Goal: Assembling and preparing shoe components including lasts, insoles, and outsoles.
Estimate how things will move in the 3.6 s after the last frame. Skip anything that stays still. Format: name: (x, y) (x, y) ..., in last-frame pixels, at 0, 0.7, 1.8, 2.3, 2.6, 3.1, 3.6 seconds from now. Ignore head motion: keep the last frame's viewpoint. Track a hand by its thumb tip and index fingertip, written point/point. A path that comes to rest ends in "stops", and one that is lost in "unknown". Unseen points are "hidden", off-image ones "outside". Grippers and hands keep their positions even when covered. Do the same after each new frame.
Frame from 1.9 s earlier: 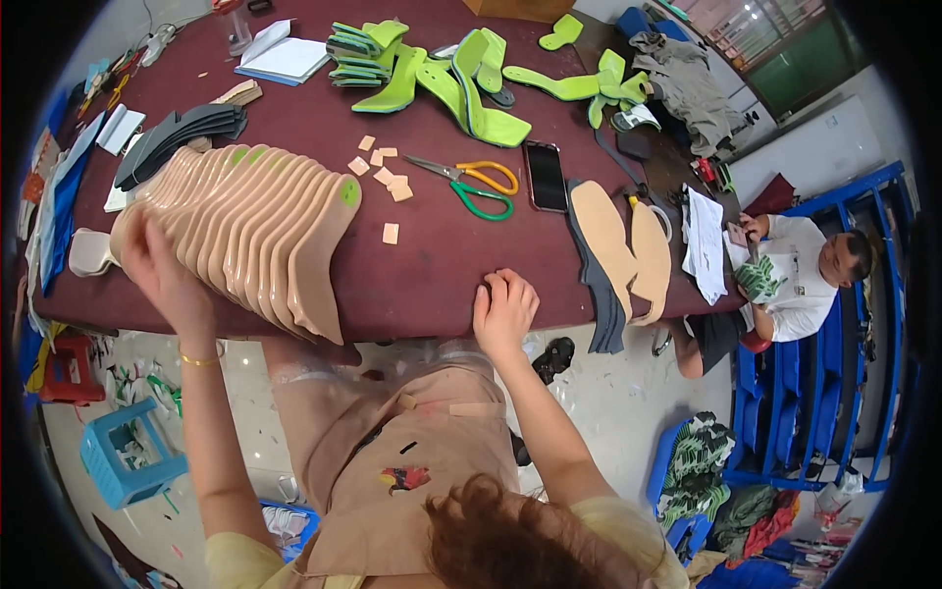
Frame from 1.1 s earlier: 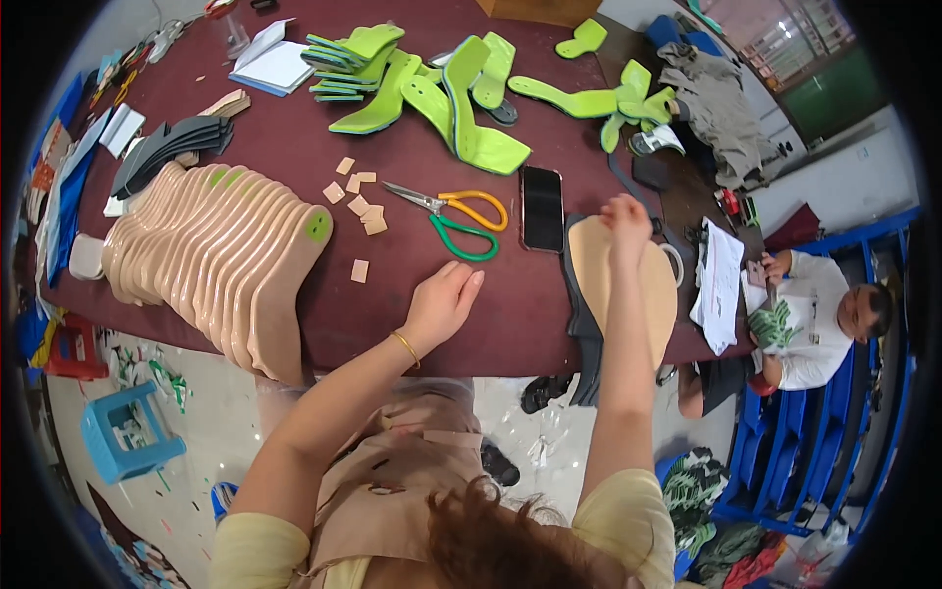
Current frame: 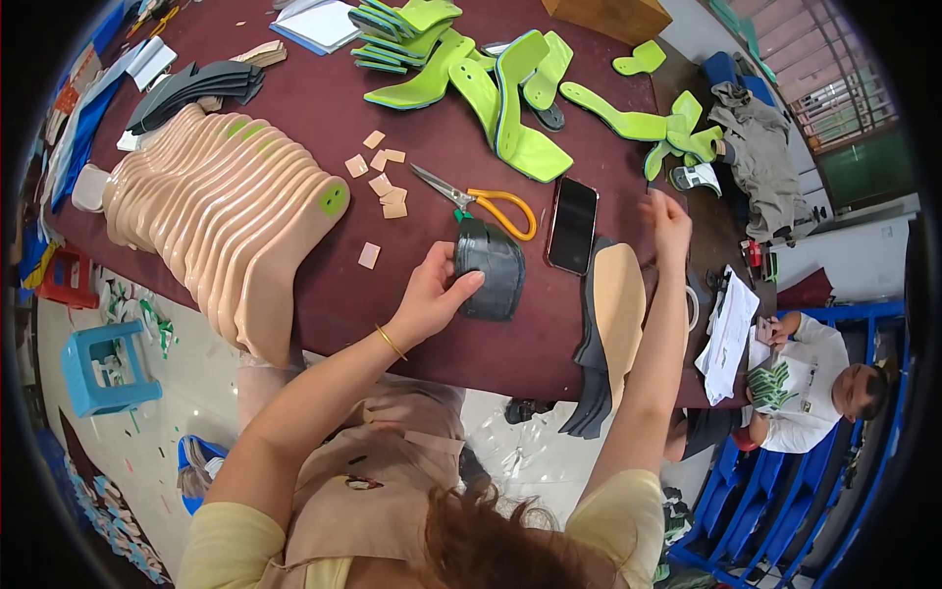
black platform sole block with grid underside: (490, 269) (461, 262) (364, 395) (348, 414) (342, 407) (333, 405) (321, 428)
long black wrapping strip: (651, 193) (629, 142) (368, 447) (380, 435) (374, 432) (386, 420) (373, 442)
left hand: (478, 276)/(468, 259) (465, 259)/(458, 236) (379, 344)/(394, 316) (377, 373)/(391, 339) (369, 369)/(385, 329) (364, 368)/(378, 335) (355, 394)/(382, 349)
right hand: (655, 194)/(649, 192) (604, 205)/(622, 202) (405, 459)/(431, 445) (395, 435)/(442, 434) (387, 429)/(428, 422) (433, 439)/(445, 430) (416, 436)/(426, 420)

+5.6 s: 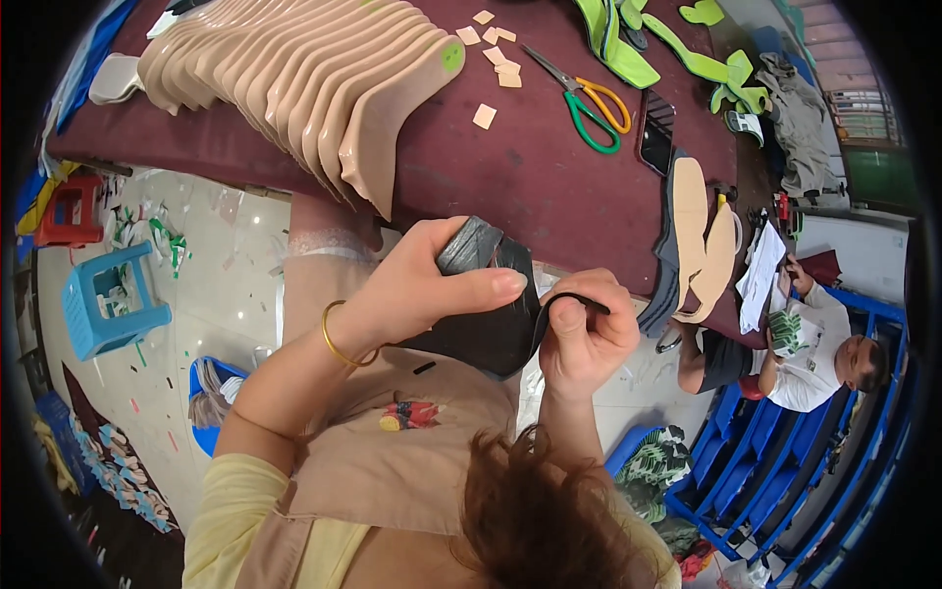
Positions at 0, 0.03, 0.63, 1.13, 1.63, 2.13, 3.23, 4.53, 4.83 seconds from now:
black platform sole block with grid underside: (483, 299) (482, 299) (493, 281) (282, 301) (484, 300) (449, 317) (457, 300) (456, 286) (455, 287)
long black wrapping strip: (534, 336) (533, 336) (548, 309) (589, 325) (554, 299) (508, 327) (512, 319) (533, 298) (537, 314)
left hand: (513, 278)/(507, 266) (515, 280)/(508, 270) (525, 259)/(517, 252) (142, 163)/(270, 95) (491, 191)/(566, 257) (489, 223)/(549, 273) (471, 222)/(465, 251) (472, 219)/(476, 214) (480, 221)/(477, 216)
right hand: (545, 305)/(559, 291) (546, 304)/(559, 291) (562, 270)/(567, 262) (726, 300)/(716, 299) (659, 420)/(565, 422) (626, 295)/(584, 320) (518, 277)/(515, 261) (554, 250)/(551, 231) (558, 245)/(553, 233)

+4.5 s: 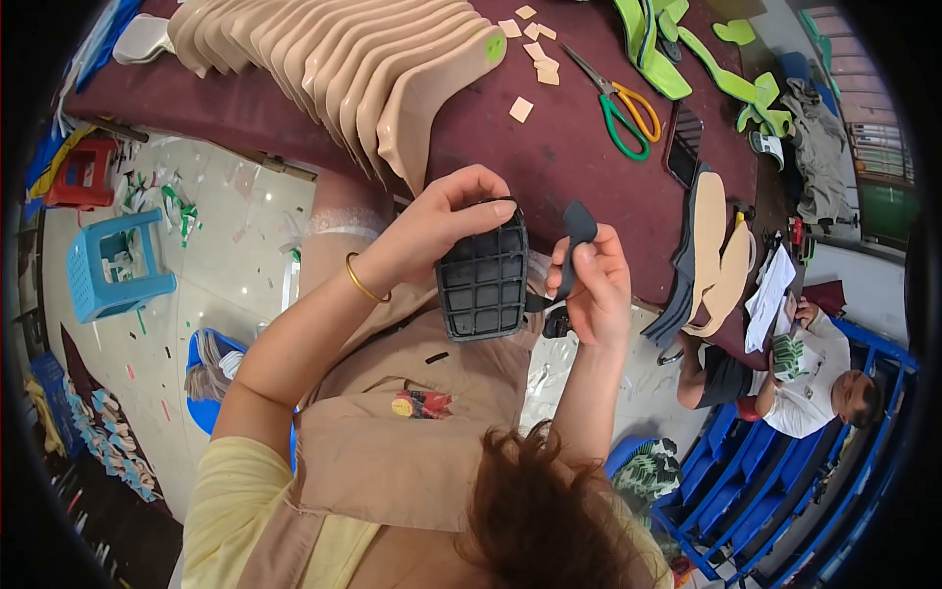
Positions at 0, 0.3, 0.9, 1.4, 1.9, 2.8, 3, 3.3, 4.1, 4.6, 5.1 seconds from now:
black platform sole block with grid underside: (481, 275) (481, 276) (476, 280) (479, 276) (477, 276) (470, 277) (469, 283) (466, 294) (454, 322) (468, 276) (478, 257)
long black wrapping strip: (556, 294) (559, 311) (528, 319) (527, 317) (525, 315) (526, 305) (528, 302) (528, 305) (515, 306) (526, 300) (545, 322)
left hand: (505, 209)/(508, 205) (513, 211)/(509, 207) (511, 224)/(507, 218) (510, 219)/(507, 213) (511, 221)/(505, 212) (511, 220)/(495, 194) (510, 230)/(499, 203) (515, 256)/(517, 211) (504, 297)/(523, 221) (509, 229)/(513, 209) (508, 190)/(508, 179)
right hand: (582, 249)/(580, 230) (586, 244)/(581, 232) (548, 228)/(539, 233) (544, 226)/(540, 231) (539, 226)/(536, 229) (530, 232)/(526, 228) (525, 239)/(524, 232) (521, 249)/(520, 241) (514, 275)/(530, 276) (521, 234)/(514, 223) (544, 232)/(538, 238)

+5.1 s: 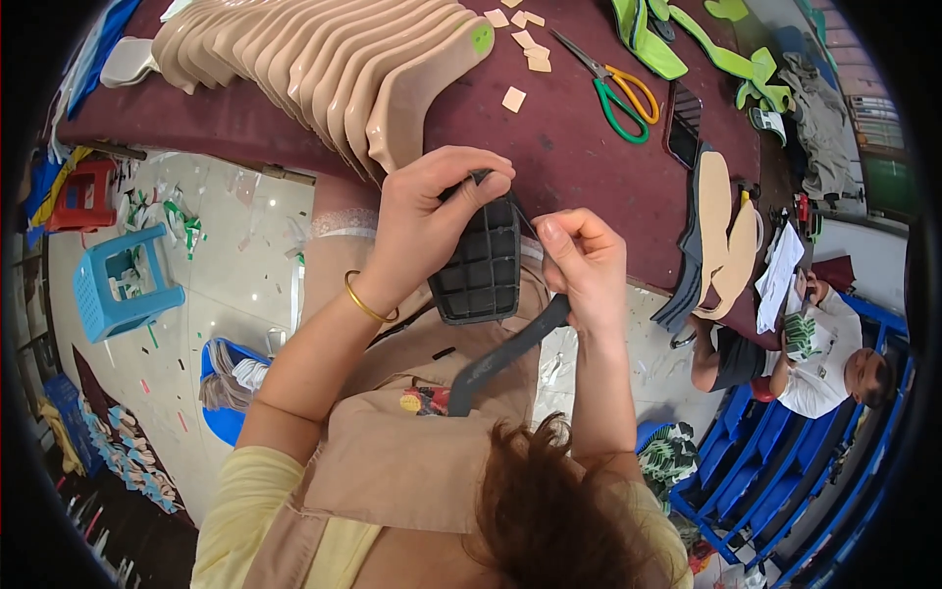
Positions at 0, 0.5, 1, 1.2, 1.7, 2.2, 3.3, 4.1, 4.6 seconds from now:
black platform sole block with grid underside: (477, 253) (488, 249) (490, 248) (491, 246) (495, 247) (485, 284) (583, 214) (578, 207) (581, 204)
long black wrapping strip: (549, 315) (564, 321) (556, 327) (565, 322) (523, 337) (506, 338) (634, 240) (609, 207) (606, 204)
left hand: (503, 183)/(503, 171) (502, 173)/(509, 158) (509, 171)/(517, 157) (508, 169)/(519, 157) (518, 180)/(523, 168) (532, 209)/(534, 213) (544, 166)/(560, 126) (568, 198)/(596, 180) (580, 196)/(598, 178)
right hand: (543, 223)/(538, 229) (558, 228)/(551, 233) (551, 231)/(546, 233) (557, 229)/(550, 237) (524, 234)/(532, 238) (529, 235)/(532, 249) (598, 243)/(610, 238) (618, 207)/(630, 234) (606, 202)/(599, 212)

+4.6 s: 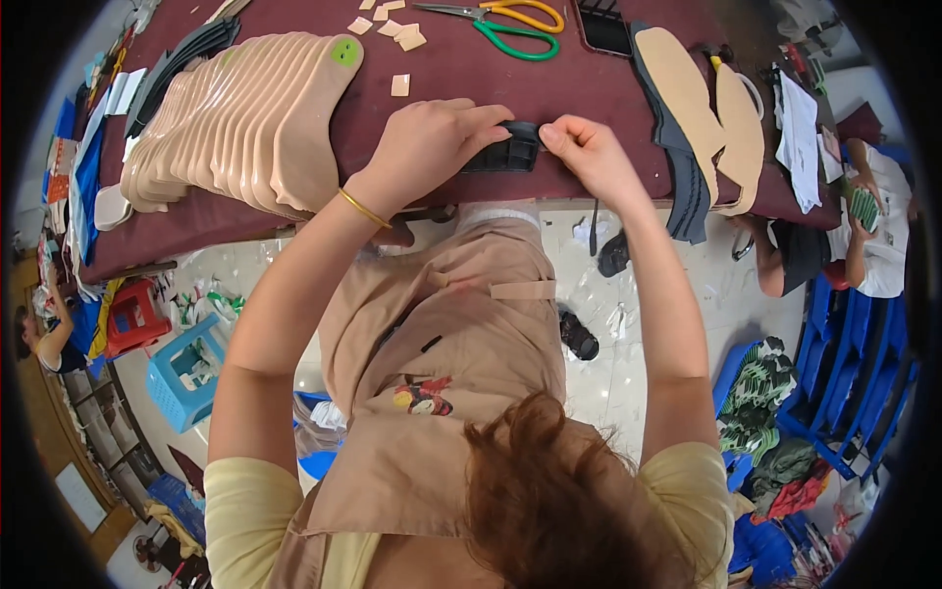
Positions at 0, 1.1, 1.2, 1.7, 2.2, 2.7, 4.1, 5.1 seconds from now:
black platform sole block with grid underside: (503, 149) (386, 210) (382, 207) (372, 207) (377, 209) (390, 201) (391, 201) (522, 245)
long black wrapping strip: (536, 135) (456, 149) (449, 149) (444, 157) (441, 160) (440, 171) (451, 201) (596, 218)
left hand: (497, 141)/(510, 115) (392, 195)/(377, 190) (388, 193)/(376, 187) (372, 192)/(368, 187) (374, 192)/(370, 190) (373, 174)/(383, 169) (346, 161)/(409, 133) (527, 247)/(528, 197)
right hand: (536, 133)/(540, 146) (547, 144)/(547, 137) (536, 148)/(537, 143) (509, 156)/(508, 152) (493, 163)/(492, 160) (456, 170)/(453, 171) (464, 215)/(460, 231) (633, 223)/(630, 209)

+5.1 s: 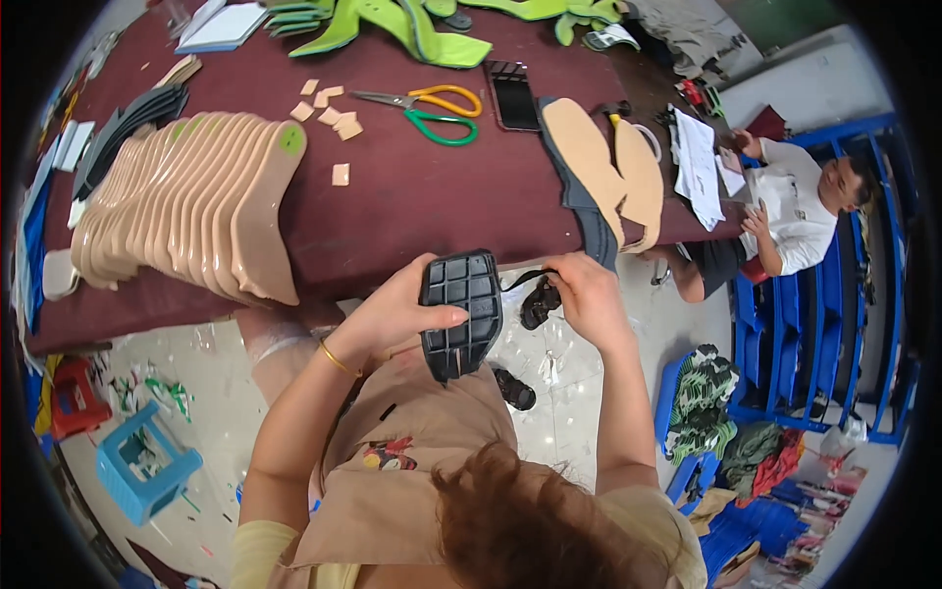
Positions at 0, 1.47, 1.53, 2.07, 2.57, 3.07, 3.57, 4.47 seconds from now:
black platform sole block with grid underside: (461, 312) (483, 304) (485, 306) (575, 266) (637, 230) (631, 263) (684, 290) (450, 207)
long black wrapping strip: (521, 280) (409, 212) (395, 207) (536, 333) (548, 448) (461, 279) (578, 404) (504, 339)
left hand: (467, 313)/(459, 270) (435, 229)/(461, 231) (441, 229)/(462, 238) (525, 387)/(537, 375) (532, 478)/(542, 473) (461, 276)/(476, 313) (566, 396)/(547, 397) (501, 351)/(506, 358)
right hand: (553, 278)/(549, 266) (487, 249)/(459, 258) (491, 247)/(464, 257) (594, 225)/(569, 237) (656, 232)/(638, 219) (619, 236)/(612, 235) (691, 264)/(659, 245) (495, 217)/(498, 210)

